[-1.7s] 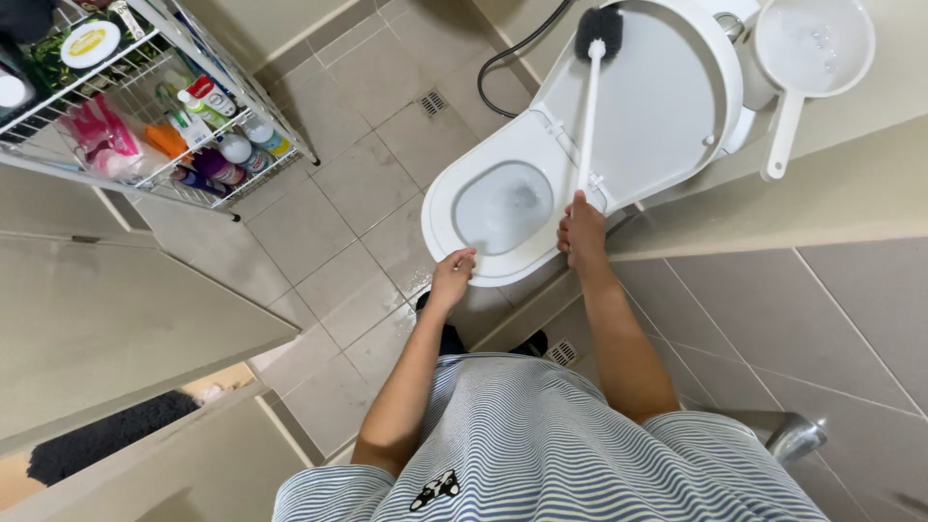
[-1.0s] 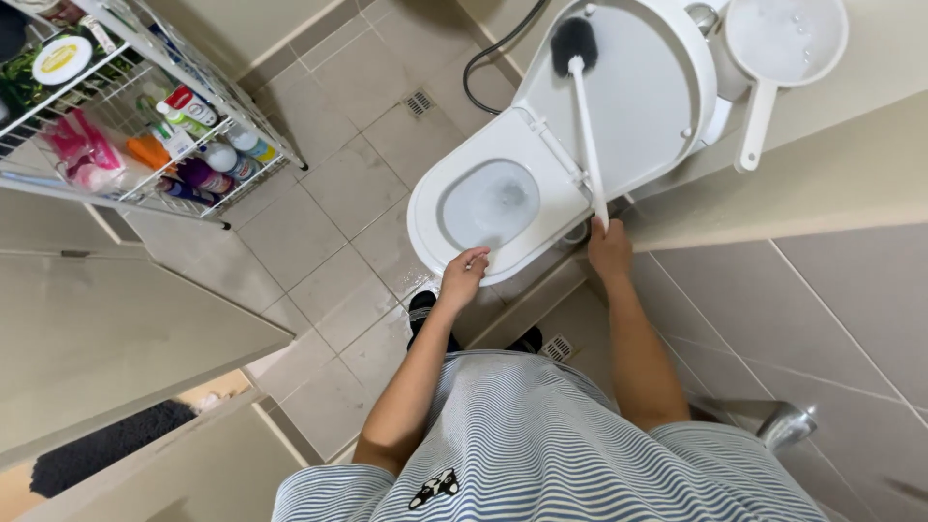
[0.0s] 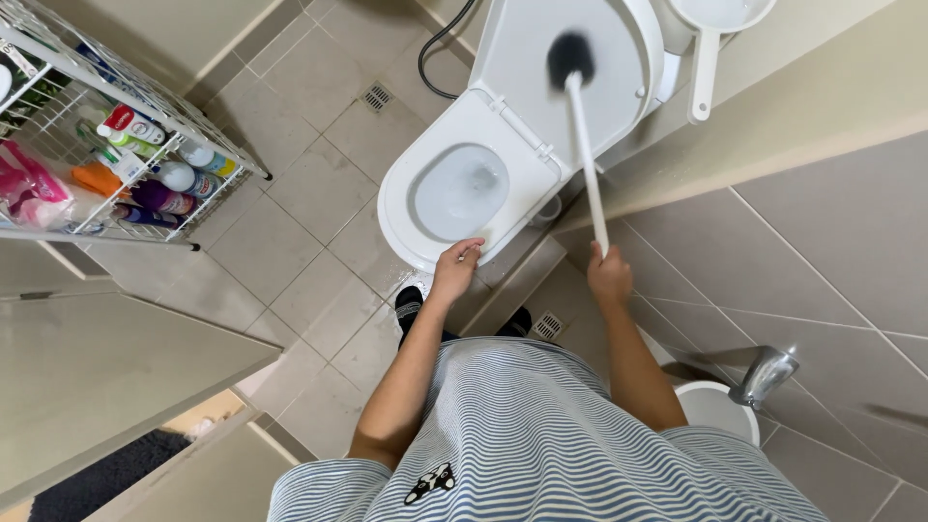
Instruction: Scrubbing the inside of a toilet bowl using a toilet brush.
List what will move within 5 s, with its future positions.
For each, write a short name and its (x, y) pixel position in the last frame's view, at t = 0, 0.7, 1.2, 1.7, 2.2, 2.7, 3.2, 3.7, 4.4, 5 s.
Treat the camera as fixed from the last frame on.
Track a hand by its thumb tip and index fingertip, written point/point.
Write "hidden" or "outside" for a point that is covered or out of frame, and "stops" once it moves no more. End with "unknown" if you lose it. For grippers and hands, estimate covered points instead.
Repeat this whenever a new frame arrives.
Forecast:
white toilet brush with black bristles: (584, 142) (598, 194) (606, 192) (595, 199) (609, 129) (571, 139) (546, 93) (575, 121) (578, 116) (592, 164)
left hand: (478, 249)/(484, 243) (491, 253)/(497, 247) (498, 257)/(504, 251) (488, 258)/(493, 253) (476, 261)/(481, 255) (560, 240)/(569, 252) (560, 192)/(551, 189) (553, 231)/(549, 221) (541, 210)/(534, 230) (560, 250)/(554, 270)
right hand: (596, 239)/(607, 252) (612, 276)/(623, 291) (607, 280)/(612, 297) (599, 277)/(601, 294) (608, 241)/(600, 258) (577, 225)/(558, 236) (579, 229)/(580, 226) (615, 228)/(603, 229) (597, 222)/(586, 220) (590, 228)/(578, 231)

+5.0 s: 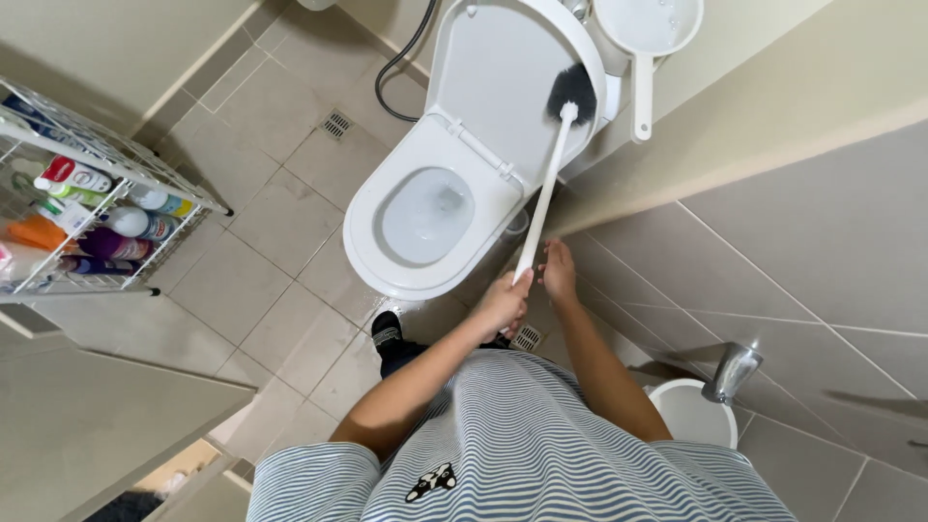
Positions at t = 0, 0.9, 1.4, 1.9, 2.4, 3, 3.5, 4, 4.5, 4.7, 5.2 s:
white toilet brush with black bristles: (548, 181) (465, 117) (435, 146) (456, 135) (436, 161) (484, 203) (522, 184) (542, 188) (522, 221) (517, 214) (505, 225)
left hand: (525, 265)/(521, 285) (469, 197)/(470, 218) (426, 189)/(437, 203) (457, 177)/(471, 200) (445, 187)/(452, 212) (489, 240)/(489, 257) (519, 273)/(512, 283) (521, 289)/(514, 303) (499, 277)/(493, 304) (497, 274)/(488, 296) (491, 280)/(486, 298)
right hand: (555, 240)/(544, 243) (540, 243)/(531, 249) (545, 255)/(537, 261) (534, 256)/(530, 267) (539, 250)/(539, 252) (521, 229)/(534, 211) (535, 243)/(543, 232) (544, 249)/(557, 238) (535, 253)/(550, 240) (533, 255)/(548, 242) (530, 262)/(544, 250)

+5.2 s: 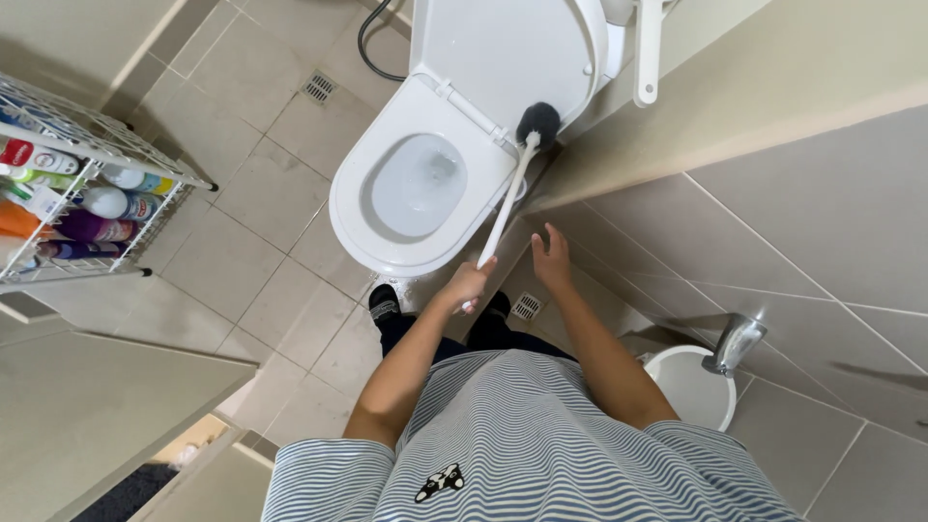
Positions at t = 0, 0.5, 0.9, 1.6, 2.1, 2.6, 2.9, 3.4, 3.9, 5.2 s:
white toilet brush with black bristles: (509, 200) (477, 193) (451, 180) (481, 196) (423, 148) (477, 205) (483, 214) (457, 206) (409, 160) (463, 196)
left hand: (496, 258)/(492, 276) (466, 213)/(465, 229) (427, 199)/(435, 195) (481, 256)/(468, 232) (432, 206)/(418, 189) (460, 249)/(460, 235) (465, 254)/(474, 251) (429, 261)/(425, 238) (413, 222)/(399, 208) (447, 257)/(437, 240)
right hand: (535, 236)/(549, 223) (529, 244)/(541, 229) (543, 250)/(555, 233) (524, 257)/(535, 240) (530, 262)/(543, 245) (529, 260)/(542, 243) (532, 267)/(544, 250) (535, 267)/(546, 250) (523, 267)/(534, 250) (517, 268)/(526, 252)

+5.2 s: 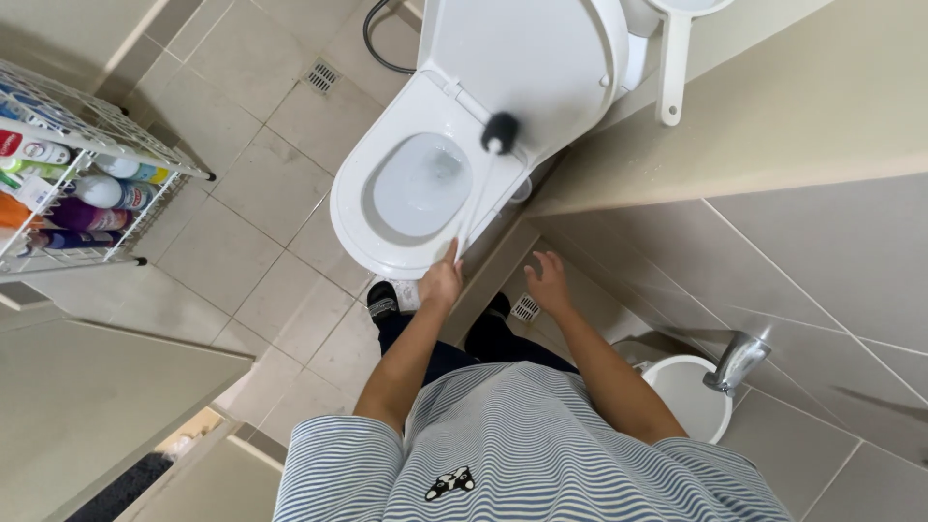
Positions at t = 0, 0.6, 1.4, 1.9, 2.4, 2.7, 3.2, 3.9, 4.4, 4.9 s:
white toilet brush with black bristles: (476, 194) (389, 168) (439, 148) (496, 211) (536, 172) (513, 113) (454, 97) (438, 122) (467, 120) (521, 177)
left hand: (458, 256)/(448, 238) (390, 233)/(380, 216) (436, 211)/(427, 194) (485, 260)/(476, 243) (494, 261)/(490, 233) (470, 236)/(463, 203) (430, 203)/(441, 188) (430, 183)/(436, 172) (471, 201)/(461, 184) (499, 265)/(492, 239)
right hand: (526, 268)/(536, 252) (540, 273)/(550, 259) (524, 266)/(534, 249) (524, 266)/(534, 250) (527, 251)/(536, 236) (529, 247)/(539, 231) (528, 250)/(537, 237) (525, 259)/(532, 246) (521, 254)/(529, 241) (522, 250)/(529, 237)

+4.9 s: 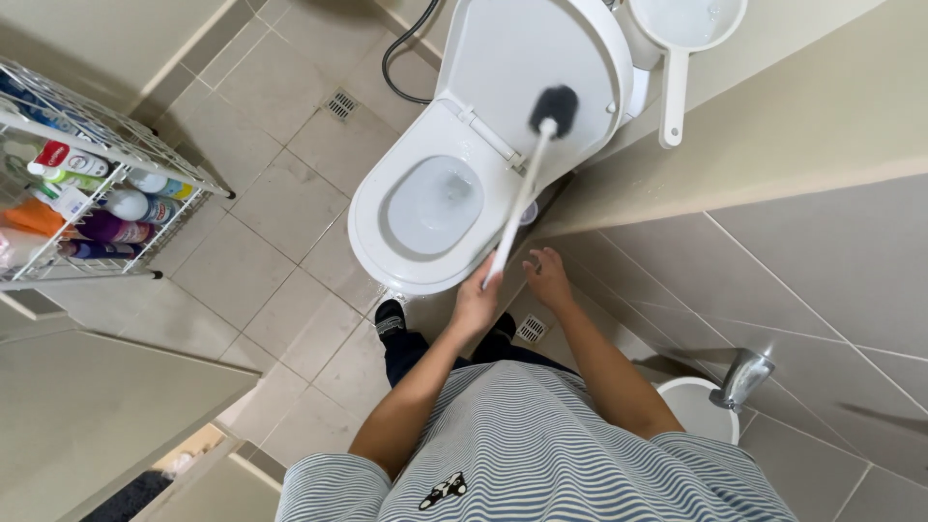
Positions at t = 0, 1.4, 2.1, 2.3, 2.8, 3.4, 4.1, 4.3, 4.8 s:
white toilet brush with black bristles: (525, 191) (546, 190) (554, 197) (550, 202) (519, 167) (472, 117) (476, 147) (457, 141) (471, 144)
left hand: (502, 276)/(496, 251) (508, 281)/(503, 256) (516, 289)/(513, 265) (515, 283)/(516, 263) (494, 263)/(492, 239) (478, 212)/(467, 189) (476, 229)/(467, 209) (465, 195)/(459, 180) (481, 214)/(467, 198)
right hand: (526, 264)/(533, 251) (536, 275)/(547, 261) (539, 279)/(548, 266) (537, 276)/(546, 264) (536, 277)/(545, 264) stops

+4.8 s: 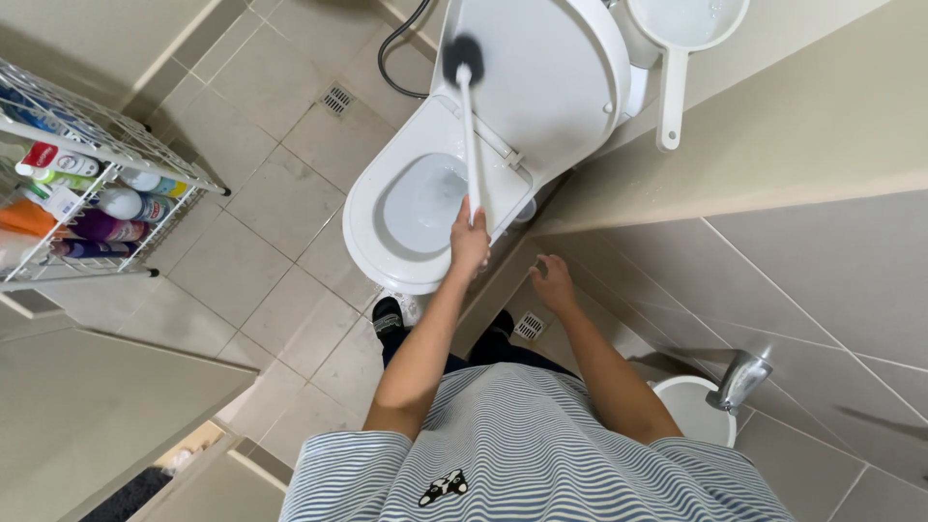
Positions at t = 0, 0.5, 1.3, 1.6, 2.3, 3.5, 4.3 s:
white toilet brush with black bristles: (470, 139) (497, 187) (448, 197) (445, 196) (420, 196) (430, 204) (440, 213)
left hand: (481, 210)/(467, 194) (495, 234)/(489, 220) (456, 243)/(458, 252) (453, 240)/(456, 247) (426, 237)/(426, 241) (430, 256)/(438, 260) (440, 263)/(445, 267)
right hand: (531, 268)/(541, 254) (633, 83)/(626, 77) (648, 3)/(642, 2) outside/(529, 4) (538, 100)/(539, 83) (658, 25)/(660, 32) (609, 2)/(598, 16)

